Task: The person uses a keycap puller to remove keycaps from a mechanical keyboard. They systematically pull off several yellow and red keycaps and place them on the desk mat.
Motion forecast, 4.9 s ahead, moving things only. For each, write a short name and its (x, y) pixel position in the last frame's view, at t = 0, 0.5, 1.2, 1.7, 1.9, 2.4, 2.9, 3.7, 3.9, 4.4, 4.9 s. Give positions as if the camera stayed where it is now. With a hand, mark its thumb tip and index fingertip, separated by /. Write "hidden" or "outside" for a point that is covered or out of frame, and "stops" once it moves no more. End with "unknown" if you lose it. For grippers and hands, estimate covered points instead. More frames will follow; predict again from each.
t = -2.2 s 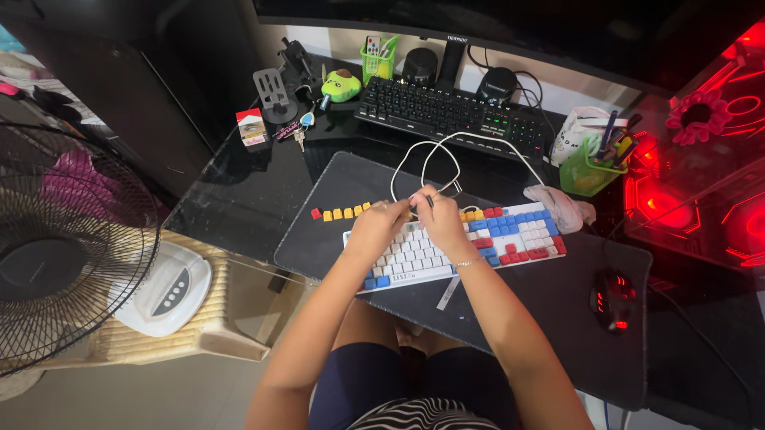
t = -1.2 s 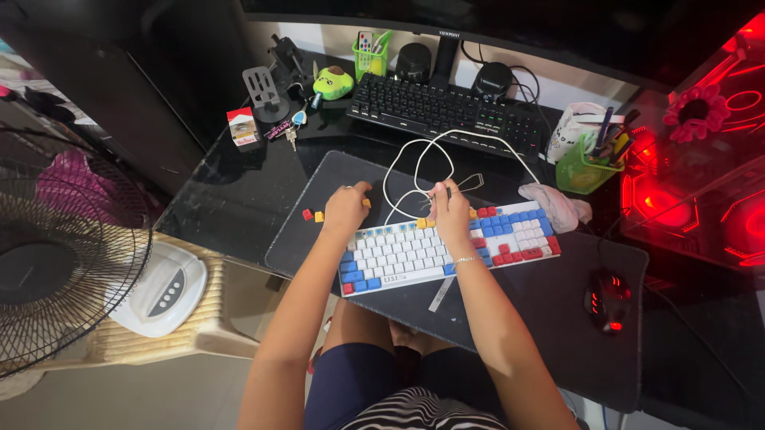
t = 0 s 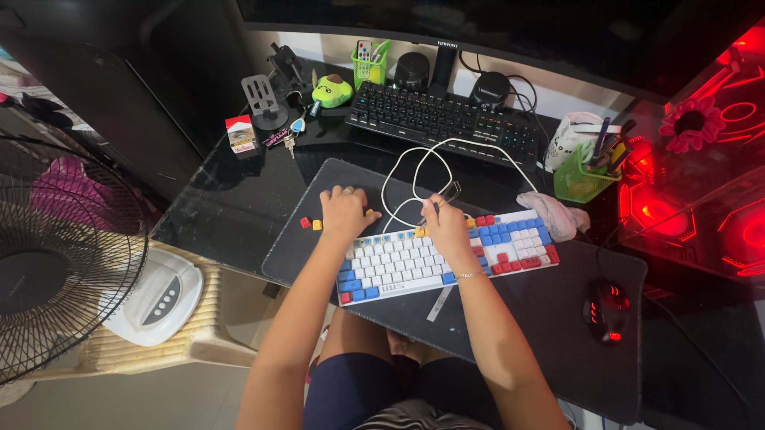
keycap puller: (440, 199) (436, 202) (431, 218) (427, 190) (413, 193) (443, 221) (421, 197) (436, 224) (433, 225) (430, 217) (453, 210)
left hand: (376, 216)/(361, 208) (394, 238)/(392, 207) (439, 287)/(409, 221) (436, 288)/(406, 219) (438, 289)/(406, 219) (436, 289)/(405, 219) stops
right hand: (425, 200)/(426, 214) (419, 209)/(423, 212) (418, 216)/(425, 217) (413, 201)/(417, 210) (403, 206)/(414, 214) (430, 214)/(431, 223) (409, 205)/(412, 211) (418, 235)/(424, 229) (414, 237)/(416, 225) (422, 235)/(421, 225) (435, 226)/(432, 218)

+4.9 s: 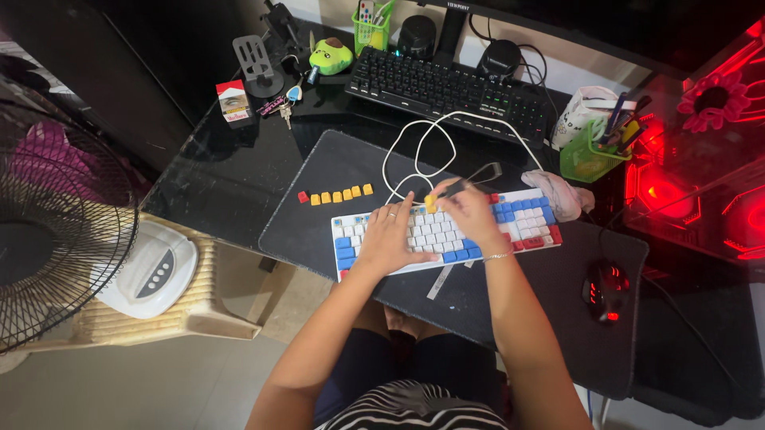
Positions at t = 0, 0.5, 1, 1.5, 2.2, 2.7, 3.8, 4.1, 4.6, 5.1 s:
keycap puller: (457, 186) (431, 204) (406, 175) (449, 166) (435, 171) (441, 174) (435, 190) (438, 189) (441, 179) (430, 171)
white keyboard cable: (433, 127) (433, 127) (431, 126) (471, 130) stops
yellow keycap: (430, 203) (408, 215) (379, 201) (381, 200) (378, 184) stops
left hand: (435, 261)/(407, 195) (408, 223)/(408, 211) (381, 204)/(375, 199) (383, 205)/(379, 198) (372, 189)/(373, 181) (437, 225)/(417, 188) (434, 229)/(422, 201) (434, 228)/(423, 198) (434, 229)/(415, 193) (436, 230)/(417, 195)
right hand: (438, 202)/(435, 194) (414, 214)/(414, 207) (412, 182)/(399, 172) (450, 172)/(447, 166) (443, 176)/(434, 164) (428, 183)/(433, 180) (425, 204)/(426, 194) (430, 196)/(430, 189) (433, 182)/(430, 182) (424, 181)/(427, 178)

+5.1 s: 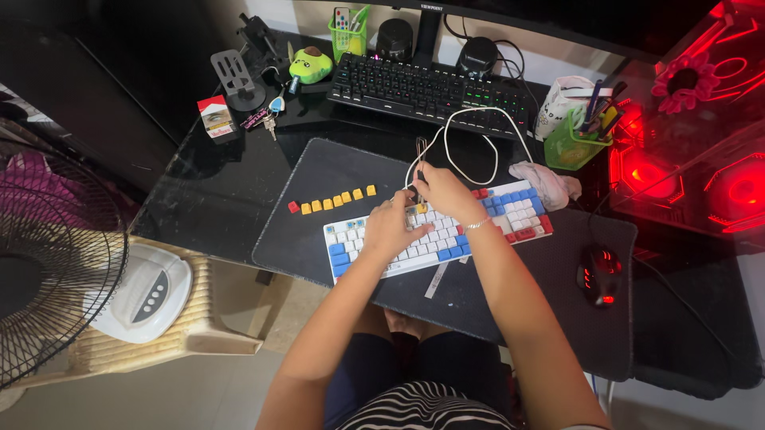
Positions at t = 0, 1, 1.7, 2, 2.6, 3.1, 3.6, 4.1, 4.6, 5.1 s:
keycap puller: (421, 171) (434, 195) (438, 194) (427, 194) (434, 208) (436, 195) (429, 191) (445, 184) (440, 189) (461, 174)
yellow keycap: (421, 208) (421, 208) (420, 207) (419, 207) (418, 206) (411, 204) (401, 194) (369, 165) hidden hidden
left hand: (431, 228)/(410, 195) (428, 219)/(419, 203) (428, 219)/(421, 198) (429, 220)/(417, 198) (424, 219)/(416, 200) (421, 211)/(410, 204) (406, 197)/(404, 195) (373, 169)/(370, 164) (377, 182)/(372, 178) (445, 222)/(429, 177)
right hand: (415, 180)/(418, 178) (420, 204)/(425, 197) (427, 206)/(427, 199) (421, 207)/(422, 197) (421, 212)/(424, 208) (421, 201)/(423, 197) (412, 190)/(414, 189) (429, 182)/(429, 185) (427, 183)/(425, 188) (448, 173)/(448, 180)

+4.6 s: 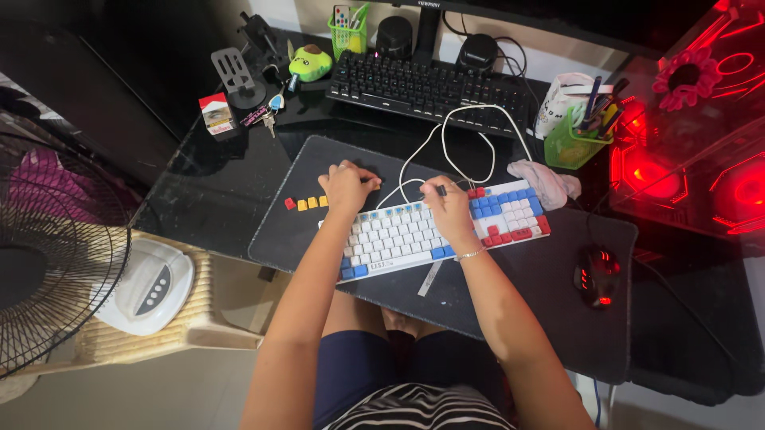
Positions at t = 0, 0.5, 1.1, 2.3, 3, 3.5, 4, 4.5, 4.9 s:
keycap puller: (441, 190) (462, 175) (435, 165) (442, 193) (458, 188) (462, 170) (435, 166) (444, 184) (442, 185)
left hand: (378, 181)/(374, 177) (445, 223)/(429, 178) (444, 229)/(424, 182) (442, 227)/(431, 195) (442, 224)/(426, 193) (439, 216)/(427, 197) (438, 218)/(427, 197) (438, 215)/(433, 197) (436, 205)/(431, 198)
right hand: (427, 184)/(426, 188) (449, 174)/(449, 180) (424, 170)/(430, 170) (436, 207)/(438, 199) (443, 195)/(441, 190) (454, 164)/(453, 171) (427, 163)/(435, 170) (434, 178)/(442, 181) (434, 179)/(439, 183)

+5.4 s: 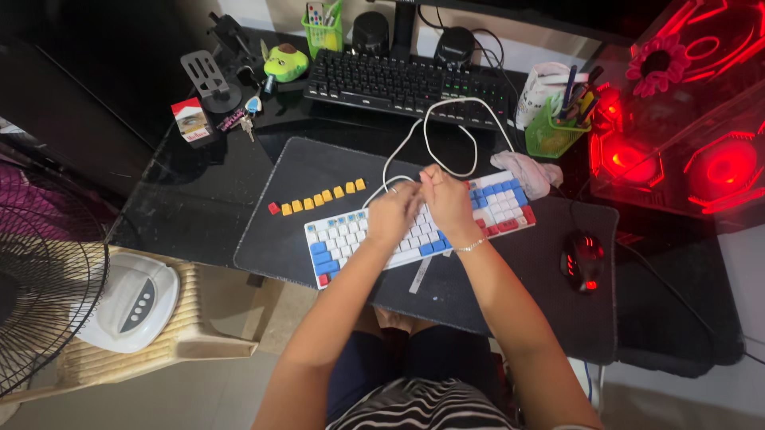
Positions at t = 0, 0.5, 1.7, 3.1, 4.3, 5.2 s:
keycap puller: (428, 182) (402, 157) (449, 153) (444, 179) (440, 151) (446, 155)
yellow keycap: (402, 186) (385, 175) hidden hidden hidden hidden
yellow keycap: (428, 198) (428, 198) (428, 198) hidden (371, 175) (373, 179)
left hand: (422, 195)/(418, 187) (385, 180)/(383, 161) (441, 217)/(423, 170) (434, 199)/(431, 192) (369, 182)/(372, 173) (445, 214)/(428, 178)
right hand: (421, 173)/(426, 177) (391, 156)/(395, 157) (438, 155)/(442, 157) (438, 177)/(438, 180) (427, 148)/(425, 154) (435, 157)/(439, 161)

